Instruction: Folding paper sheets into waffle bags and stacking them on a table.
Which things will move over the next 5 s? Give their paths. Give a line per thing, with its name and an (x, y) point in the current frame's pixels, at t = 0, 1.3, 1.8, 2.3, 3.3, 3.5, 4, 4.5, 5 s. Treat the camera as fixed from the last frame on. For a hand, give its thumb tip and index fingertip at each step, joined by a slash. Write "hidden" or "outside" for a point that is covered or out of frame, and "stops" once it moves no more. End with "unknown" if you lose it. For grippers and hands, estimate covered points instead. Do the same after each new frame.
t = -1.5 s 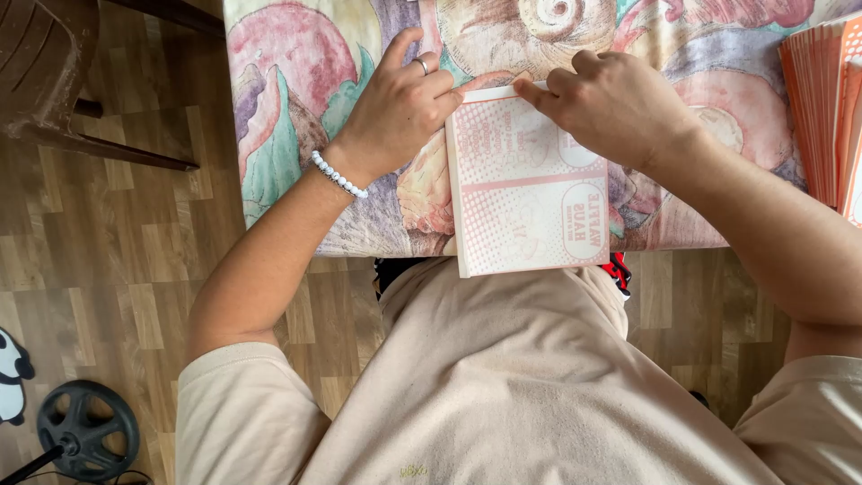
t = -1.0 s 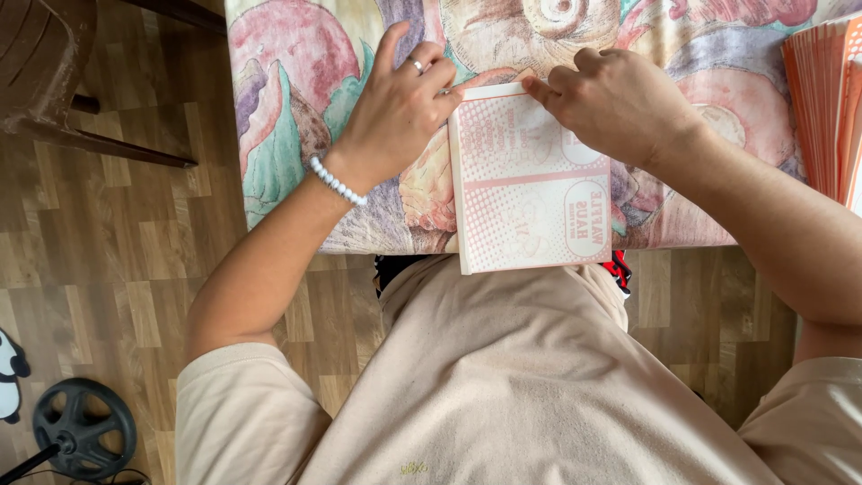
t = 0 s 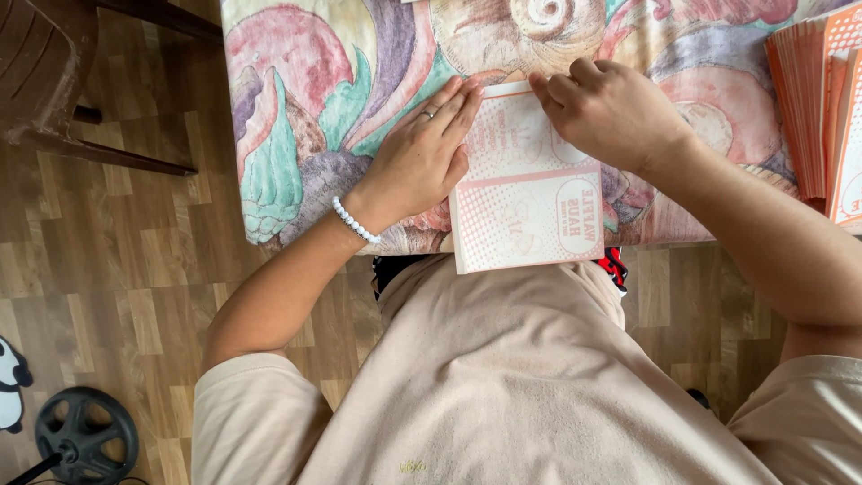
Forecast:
orange printed waffle bag paper: (525, 176) (525, 173) (565, 119) (581, 137) (582, 204) (584, 258) (571, 263) (568, 244) (546, 248)
left hand: (466, 146)/(480, 91) (478, 112)/(484, 95) (392, 134)/(417, 56) (465, 157)/(471, 119) (470, 171)/(471, 165) (468, 182)/(474, 194) (546, 191)/(585, 124) (508, 238)/(501, 212) (497, 227)/(492, 204)
right hand: (571, 88)/(534, 73) (612, 140)/(633, 92) (626, 123)/(696, 37) (641, 118)/(747, 24) (650, 169)/(689, 120) (683, 208)/(709, 155) (543, 225)/(565, 91) (585, 203)/(640, 127) (578, 222)/(606, 188)

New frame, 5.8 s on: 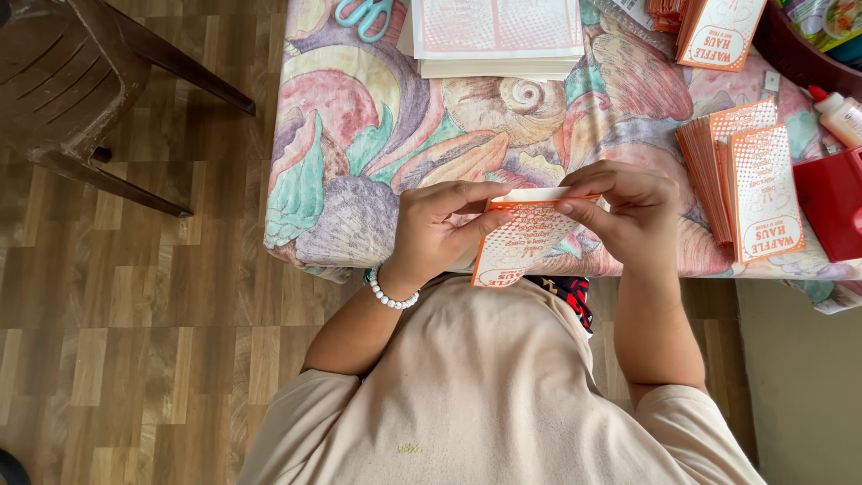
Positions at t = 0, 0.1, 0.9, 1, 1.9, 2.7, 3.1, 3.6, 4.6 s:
orange printed waffle bag paper: (525, 234) (521, 234) (523, 235) (533, 231) (541, 156) (505, 163) stops
left hand: (509, 213)/(508, 187) (503, 206)/(503, 185) (504, 208)/(500, 179) (507, 206)/(502, 186) (484, 142)/(480, 134) (464, 192)/(462, 154) (460, 202)/(462, 154) (461, 204)/(462, 152) (470, 204)/(463, 149)
right hand: (553, 206)/(565, 198) (548, 204)/(561, 195) (573, 223)/(587, 215) (584, 209)/(602, 195) (492, 187)/(510, 178) (495, 198)/(486, 202) (501, 196)/(496, 201) (508, 198)/(497, 203) (557, 141)/(555, 125)

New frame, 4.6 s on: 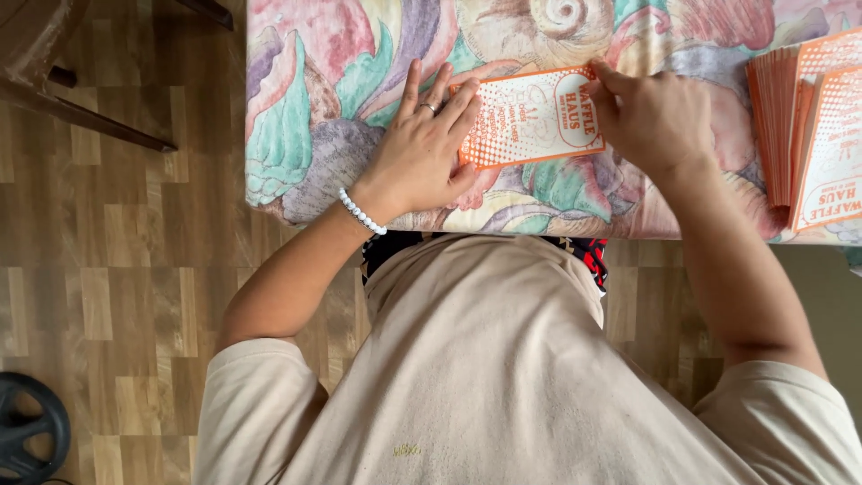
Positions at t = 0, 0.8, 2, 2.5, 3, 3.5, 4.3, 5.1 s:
orange printed waffle bag paper: (529, 117) (527, 118) outside (845, 85) (843, 115) (830, 117) (843, 145) (843, 145)
left hand: (486, 168)/(480, 95) (478, 169)/(477, 99) (391, 123)/(393, 41) (470, 63)/outside outside (834, 55)/(830, 41) outside outside
right hand: (597, 85)/(596, 63) (509, 111)/(514, 70) outside (851, 88)/(858, 85) outside (797, 164)/outside (617, 15)/outside outside

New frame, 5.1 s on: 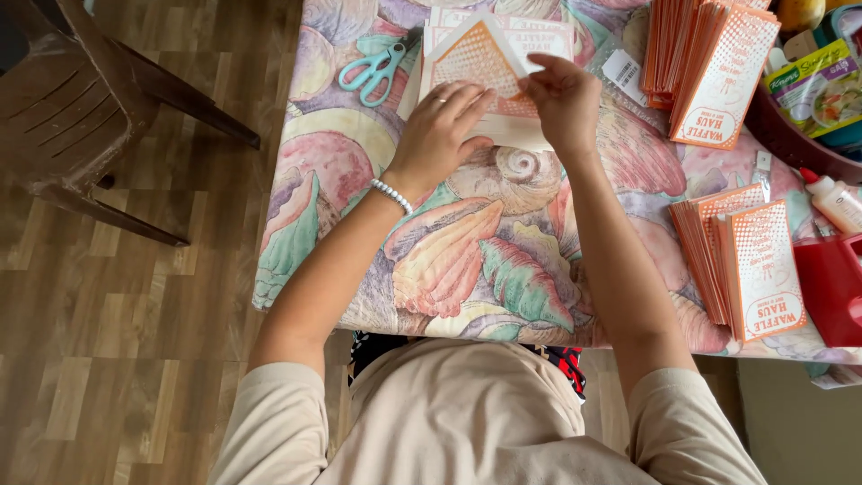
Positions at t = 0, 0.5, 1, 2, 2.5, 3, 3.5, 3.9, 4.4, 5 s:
thin bunch of printed paper sheets: (493, 67) (503, 71) (501, 71) (504, 75) (527, 186) (534, 213) (535, 221) (538, 229) (533, 227) (513, 272)
left hand: (491, 138)/(493, 91) (461, 99)/(485, 104) (488, 147)/(491, 111) (502, 90)/(473, 54) (468, 202)/(466, 191) (482, 219)/(475, 217) (483, 221)/(472, 190) (468, 217)/(463, 201) (452, 219)/(460, 218) (537, 227)/(542, 235)
right hand: (520, 81)/(529, 56) (507, 108)/(500, 98) (525, 84)/(517, 84) (528, 85)/(533, 85) (534, 270)/(582, 271) (568, 231)/(588, 226) (561, 228)/(592, 205) (573, 234)/(606, 208) (575, 235)/(600, 212) (542, 265)/(643, 179)

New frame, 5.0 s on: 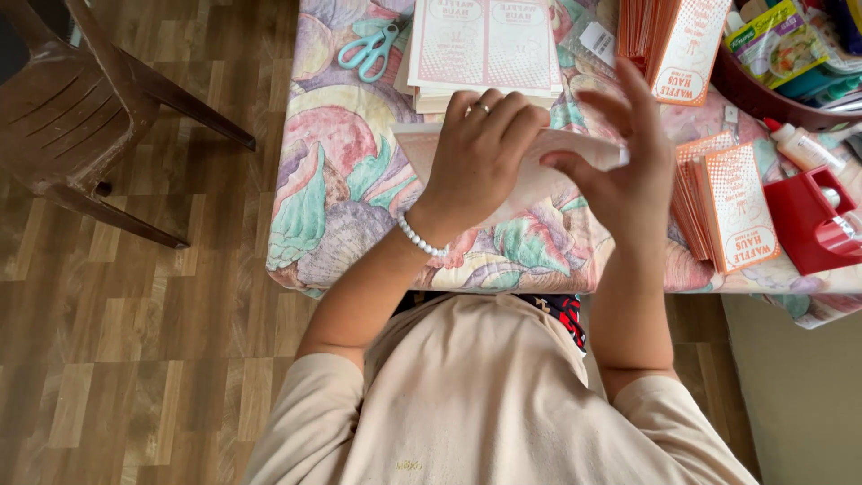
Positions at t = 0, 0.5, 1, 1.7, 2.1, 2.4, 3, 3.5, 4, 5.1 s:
thin bunch of printed paper sheets: (515, 168) (498, 156) (503, 153) (504, 161) (503, 145) (499, 149) (496, 151) (494, 145) (514, 197) (503, 201)
left hand: (534, 121)/(538, 130) (432, 144)/(412, 100) (423, 144)/(432, 146) (423, 154)/(432, 157) (419, 135)/(429, 137) (427, 132)/(437, 130) (428, 141)/(436, 129) (431, 142)/(436, 143) (443, 156)/(449, 142) (431, 147)/(449, 137)
right hand: (539, 162)/(621, 64) (548, 149)/(557, 147) (545, 151)/(559, 150) (548, 165)/(561, 164) (553, 147)/(565, 151) (540, 157)/(556, 154) (551, 131)/(564, 105) (542, 105)/(544, 111) (552, 133)/(545, 136) (518, 142)/(511, 145)

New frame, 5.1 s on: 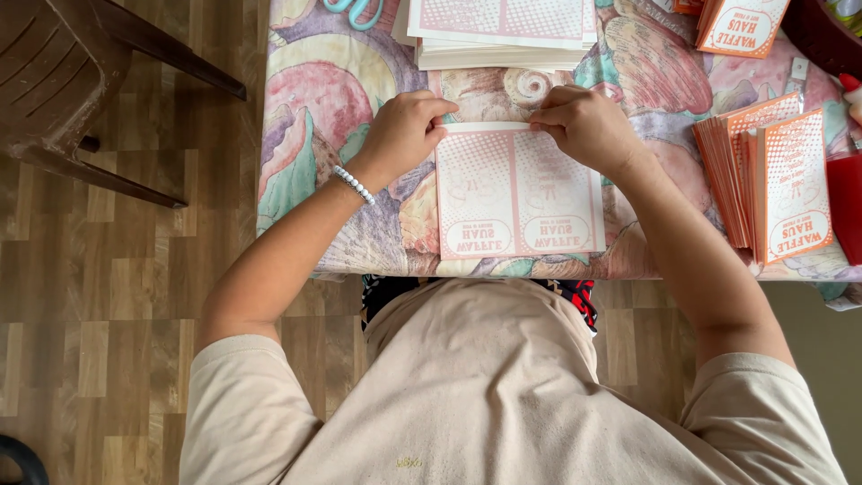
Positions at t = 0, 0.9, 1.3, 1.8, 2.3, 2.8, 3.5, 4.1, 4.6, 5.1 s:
left hand: (436, 124)/(457, 112) (449, 135)/(468, 135) (459, 137)/(462, 138) (449, 125)/(439, 145) (468, 156)/(495, 117) (465, 158)/(491, 127) (483, 160)/(501, 132) (507, 160)/(536, 120) (508, 136)/(526, 128) (508, 152)/(541, 123)
right hand: (537, 119)/(530, 122) (542, 132)/(524, 129) (541, 136)/(494, 127) (536, 137)/(484, 124) (534, 137)/(488, 126) (533, 132)/(544, 138) (538, 136)/(522, 126) (564, 127)/(574, 138) (573, 134)/(543, 119) (599, 127)/(584, 125)

